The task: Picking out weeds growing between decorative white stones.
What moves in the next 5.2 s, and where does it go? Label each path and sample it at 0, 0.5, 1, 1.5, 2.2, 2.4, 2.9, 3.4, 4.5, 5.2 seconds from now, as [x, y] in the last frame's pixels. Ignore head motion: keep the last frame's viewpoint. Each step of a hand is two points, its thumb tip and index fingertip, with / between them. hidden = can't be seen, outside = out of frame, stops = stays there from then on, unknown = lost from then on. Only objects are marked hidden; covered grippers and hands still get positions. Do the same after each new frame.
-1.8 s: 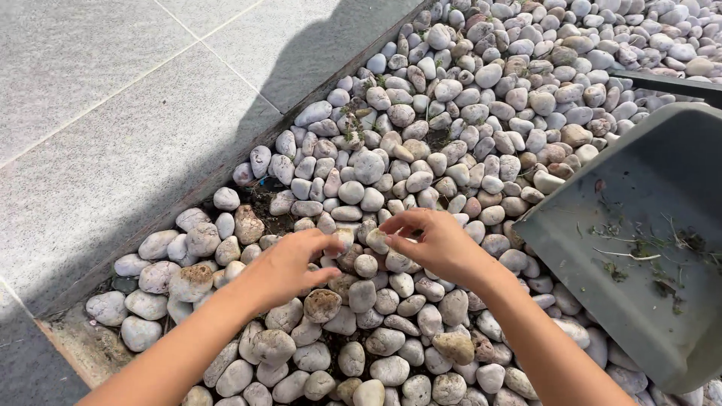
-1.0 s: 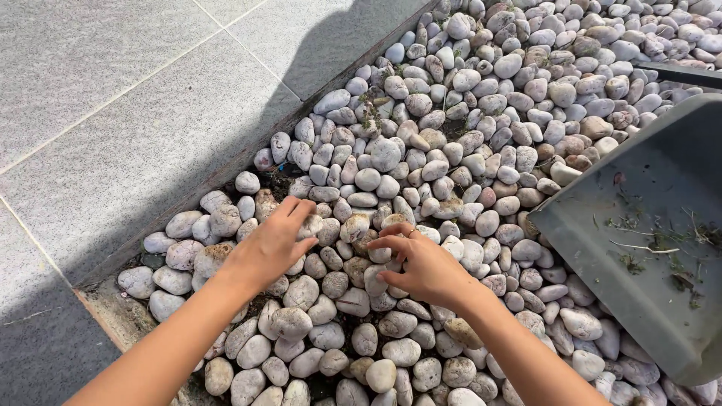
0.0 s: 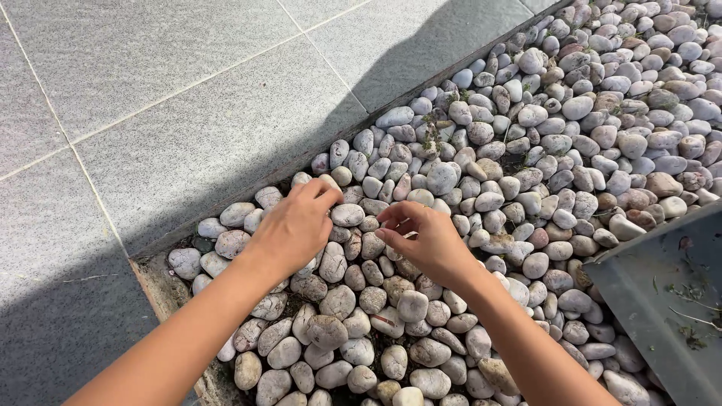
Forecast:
rounded grey pebble: [413, 306] [412, 310] [352, 215] [348, 191] [348, 190] [339, 174] [325, 185] hidden hidden hidden
left hand: [328, 216]/[333, 199] [332, 216]/[324, 222] [334, 230]/[322, 225] [337, 228]/[360, 216] [351, 202]/[346, 180] [341, 180]/[336, 167] [332, 195]/[319, 171] [312, 185]/[315, 167] [339, 184]/[332, 187] [348, 184]/[327, 185]
right hand: [379, 236]/[383, 224] [415, 327]/[410, 295] [387, 222]/[385, 211] [391, 256]/[388, 227] [362, 201]/[355, 180] [362, 196]/[356, 173] [346, 181]/[333, 167] [344, 179]/[334, 164] [342, 180]/[341, 176] [365, 177]/[375, 178]

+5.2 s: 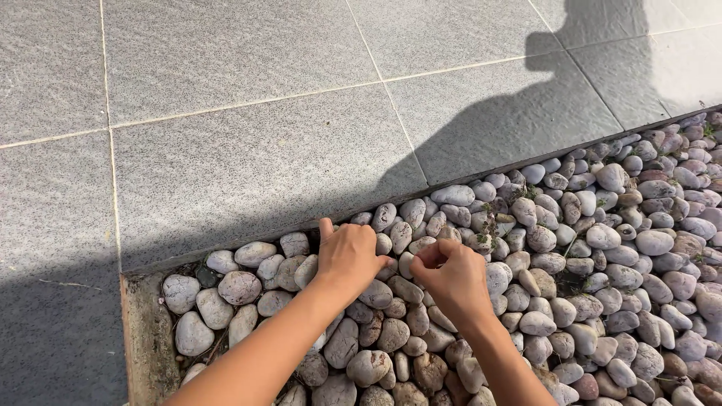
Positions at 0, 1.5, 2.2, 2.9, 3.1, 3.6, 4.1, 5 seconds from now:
left hand: [391, 261]/[366, 254] [389, 322]/[398, 287] [366, 397]/[387, 365] outside outside outside outside outside
right hand: [414, 262]/[423, 265] [425, 268]/[429, 263] [453, 295]/[452, 285] [537, 382]/[536, 370] [529, 397]/[527, 385] outside outside outside

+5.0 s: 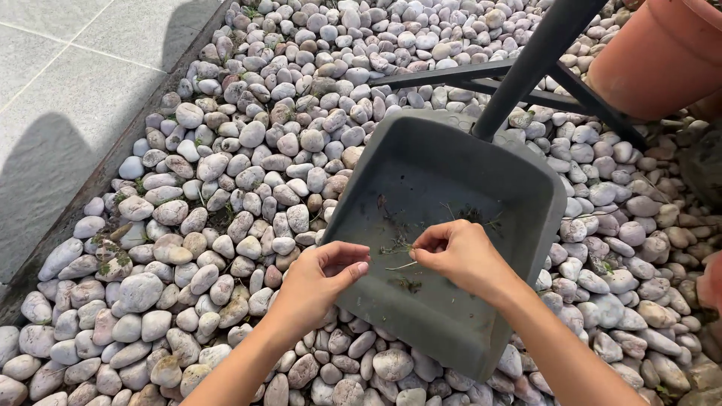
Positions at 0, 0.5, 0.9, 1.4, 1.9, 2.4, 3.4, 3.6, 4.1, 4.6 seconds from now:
left hand: [364, 268]/[366, 254] [327, 276]/[338, 278] [217, 326]/[224, 325] [143, 261]/[145, 254] [116, 242]/[97, 229] [112, 233]/[97, 224] [105, 221]/[107, 218] [105, 215]/[106, 212] [116, 216]/[117, 208] [100, 216]/[103, 213]
right hand: [415, 256]/[416, 253] [431, 250]/[422, 236] [372, 261]/[374, 254] [243, 227]/[247, 220] [199, 217]/[206, 212] [198, 221]/[204, 215] [151, 216]/[158, 209] [136, 213]/[126, 197] [132, 221]/[129, 213] [132, 198]/[127, 192]

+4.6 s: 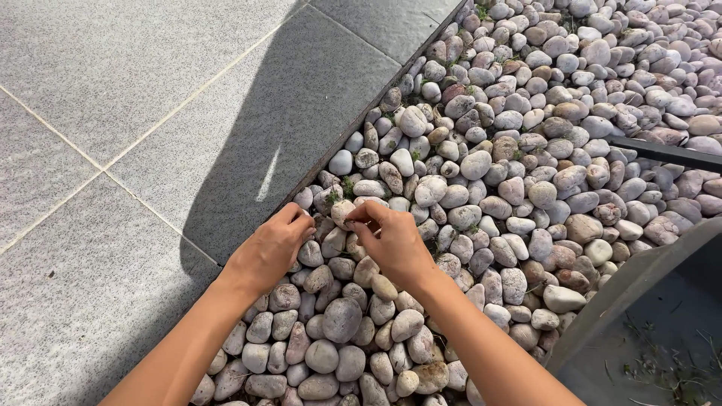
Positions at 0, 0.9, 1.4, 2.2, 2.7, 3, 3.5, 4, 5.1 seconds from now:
small green weed sprig: hidden [378, 214] [390, 230] [390, 238] [457, 275] [517, 303] [606, 327] hidden hidden
left hand: [308, 232]/[308, 227] [359, 262]/[349, 250] [355, 258]/[349, 254] [397, 254]/[395, 257] [458, 386]/[452, 361] [449, 398]/[460, 376] [466, 368]/[481, 344] [437, 399]/[457, 384] [395, 383]/[413, 376]
right hand: [353, 225]/[347, 215] [394, 225]/[393, 220] [410, 242]/[411, 234] [405, 262]/[400, 242] [481, 290]/[476, 277] [547, 321]/[541, 307] [640, 350]/[635, 335] [633, 354]/[646, 340] [432, 373]/[442, 366]

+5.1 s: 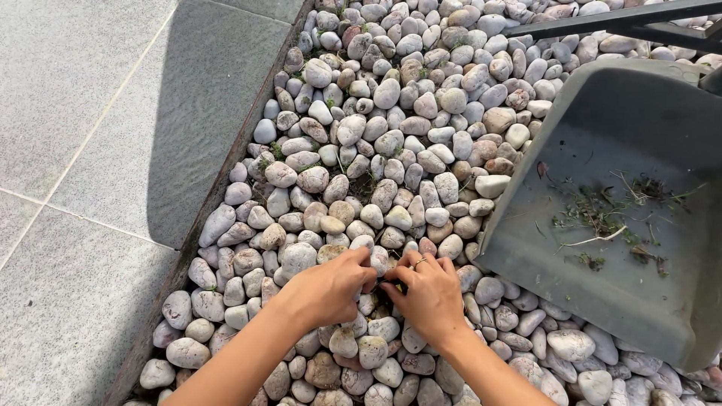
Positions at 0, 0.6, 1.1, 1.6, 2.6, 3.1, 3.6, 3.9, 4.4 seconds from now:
left hand: [349, 303]/[363, 292] [345, 306]/[361, 291] [346, 308]/[360, 293] [390, 295]/[389, 288] [375, 295]/[380, 283] [372, 296]/[375, 282] [380, 284]/[381, 274] [351, 255]/[353, 233] [381, 286]/[356, 237]
right hand: [385, 288]/[392, 279] [384, 287]/[385, 280] [381, 288]/[389, 282] [431, 245]/[439, 243] [407, 294]/[406, 287] [402, 290]/[397, 287] [404, 275]/[409, 266] [521, 214]/[532, 204] [499, 201]/[518, 166]

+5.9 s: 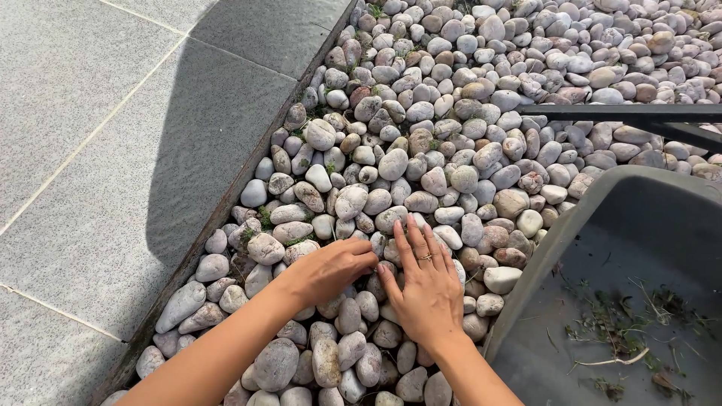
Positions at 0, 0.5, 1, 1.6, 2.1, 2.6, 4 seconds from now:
left hand: [366, 272]/[364, 268] [357, 272]/[364, 265] [356, 271]/[362, 266] [360, 277]/[365, 265] [349, 256]/[344, 248] [380, 247]/[376, 237] [365, 242]/[374, 236]
right hand: [381, 268]/[401, 223] [404, 241]/[422, 210] [408, 239]/[425, 207] [407, 243]/[424, 212] [405, 248]/[415, 215] [387, 261]/[400, 225] [582, 296]/[667, 261]

